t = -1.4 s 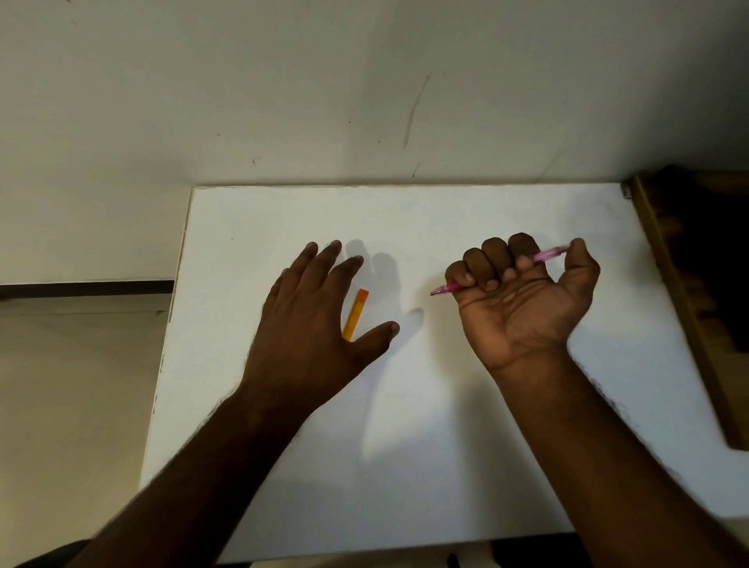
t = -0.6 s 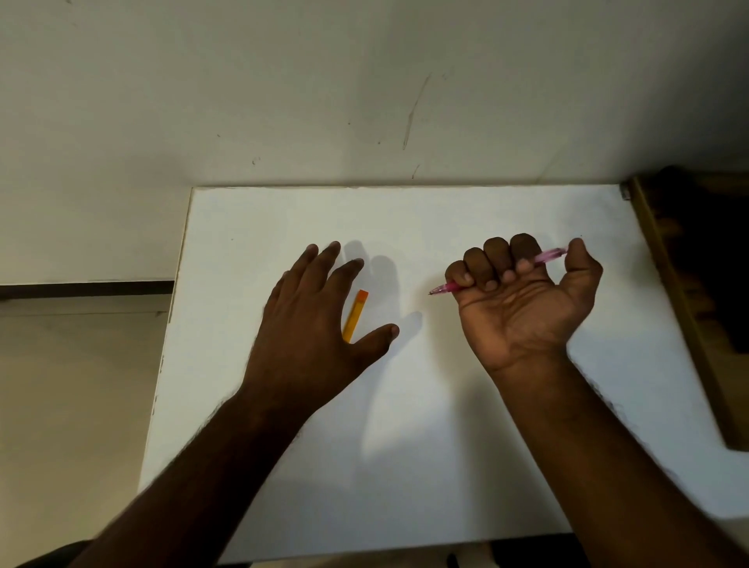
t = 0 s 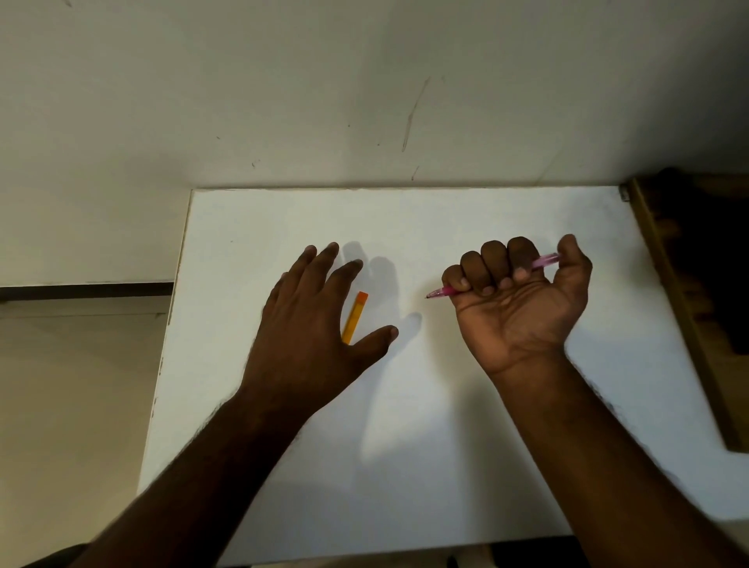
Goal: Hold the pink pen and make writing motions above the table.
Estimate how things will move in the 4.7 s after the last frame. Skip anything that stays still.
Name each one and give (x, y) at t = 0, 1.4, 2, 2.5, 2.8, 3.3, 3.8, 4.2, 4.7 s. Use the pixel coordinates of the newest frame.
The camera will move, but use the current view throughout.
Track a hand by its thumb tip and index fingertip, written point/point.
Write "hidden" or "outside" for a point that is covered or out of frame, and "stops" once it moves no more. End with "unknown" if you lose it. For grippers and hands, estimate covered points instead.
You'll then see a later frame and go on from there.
pink pen: (495, 275) (497, 274) (496, 275) (494, 276) (492, 275) (492, 275) (490, 272) (481, 271) (479, 262)
right hand: (558, 236)/(519, 279) (556, 234)/(516, 278) (551, 234)/(519, 279) (549, 235)/(515, 279) (549, 233)/(512, 278) (550, 232)/(512, 276) (553, 222)/(508, 275) (533, 220)/(494, 275) (530, 213)/(487, 265)

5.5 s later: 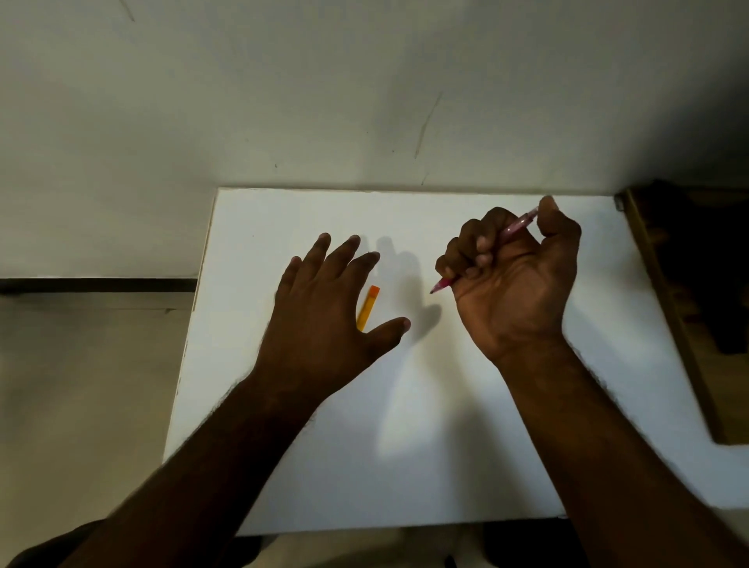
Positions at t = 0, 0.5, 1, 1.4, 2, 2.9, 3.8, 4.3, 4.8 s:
pink pen: (487, 249) (484, 258) (493, 266) (498, 266) stops
right hand: (530, 204)/(485, 250) (530, 215)/(495, 257) (547, 229)/(513, 261) (551, 233)/(519, 263) (551, 229)/(520, 270) (553, 230)/(522, 275) (554, 224)/(517, 275) (554, 223)/(520, 279) (566, 220)/(520, 278)

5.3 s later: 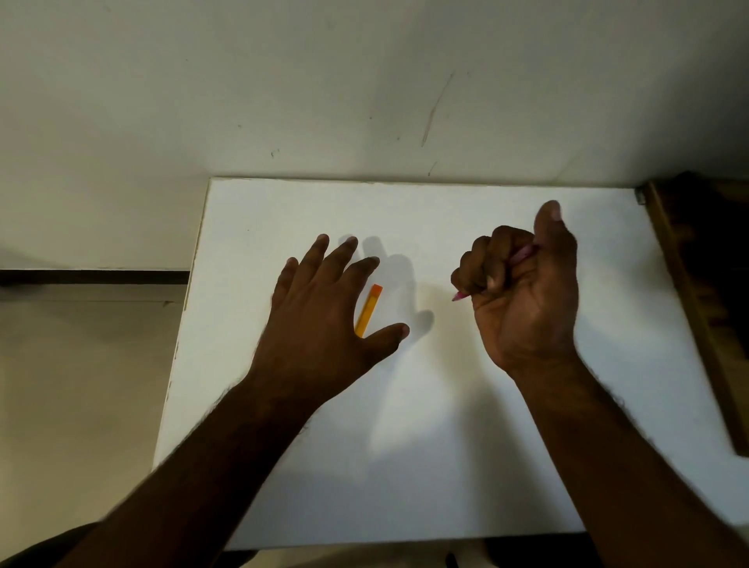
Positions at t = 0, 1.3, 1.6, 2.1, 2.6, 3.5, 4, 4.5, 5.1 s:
pink pen: (497, 271) (490, 269) (491, 267) (500, 264) (503, 268) (507, 269) (512, 265) (506, 264) (502, 260)
right hand: (545, 208)/(499, 284) (519, 221)/(487, 273) (520, 216)/(488, 273) (547, 210)/(516, 268) (557, 217)/(527, 271) (567, 231)/(537, 266) (572, 229)/(536, 261) (562, 223)/(529, 258) (539, 209)/(518, 257)

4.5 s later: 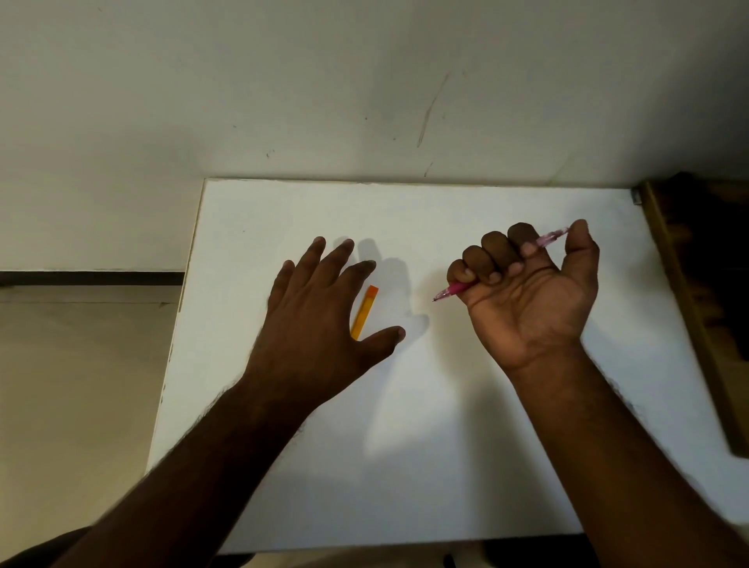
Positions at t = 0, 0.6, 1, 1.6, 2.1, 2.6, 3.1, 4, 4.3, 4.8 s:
pink pen: (502, 265) (497, 261) (479, 271) (499, 272) (500, 274) (502, 276) (504, 273) (497, 277) stops
right hand: (558, 224)/(525, 259) (535, 210)/(514, 259) (505, 227)/(486, 273) (550, 220)/(526, 270) (555, 233)/(532, 271) (560, 232)/(535, 276) (565, 229)/(535, 274) (553, 231)/(528, 276) (545, 230)/(524, 274) (551, 233)/(526, 274)

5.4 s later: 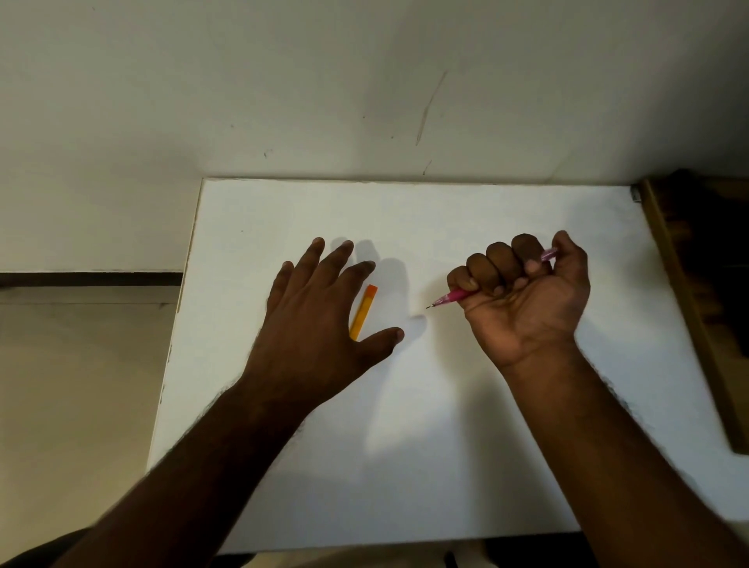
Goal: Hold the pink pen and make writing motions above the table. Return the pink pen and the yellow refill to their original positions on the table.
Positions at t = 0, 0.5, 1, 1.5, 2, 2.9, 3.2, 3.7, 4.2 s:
pink pen: (495, 278) (490, 278) (487, 280) (482, 278) (477, 284) (478, 283) (479, 282) (468, 279) (433, 309)
left hand: (404, 329)/(370, 257) (404, 329)/(370, 257) (404, 330)/(370, 259) (403, 329)/(370, 259) (402, 326)/(371, 257) (401, 324)/(368, 256) (392, 321)/(365, 256) (357, 322)/(375, 278) (368, 325)/(374, 278)
right hand: (548, 233)/(527, 271) (543, 233)/(522, 271) (540, 233)/(519, 271) (535, 236)/(510, 270) (521, 240)/(507, 273) (526, 243)/(508, 275) (529, 240)/(509, 271) (487, 241)/(478, 245) (410, 271)/(435, 263)

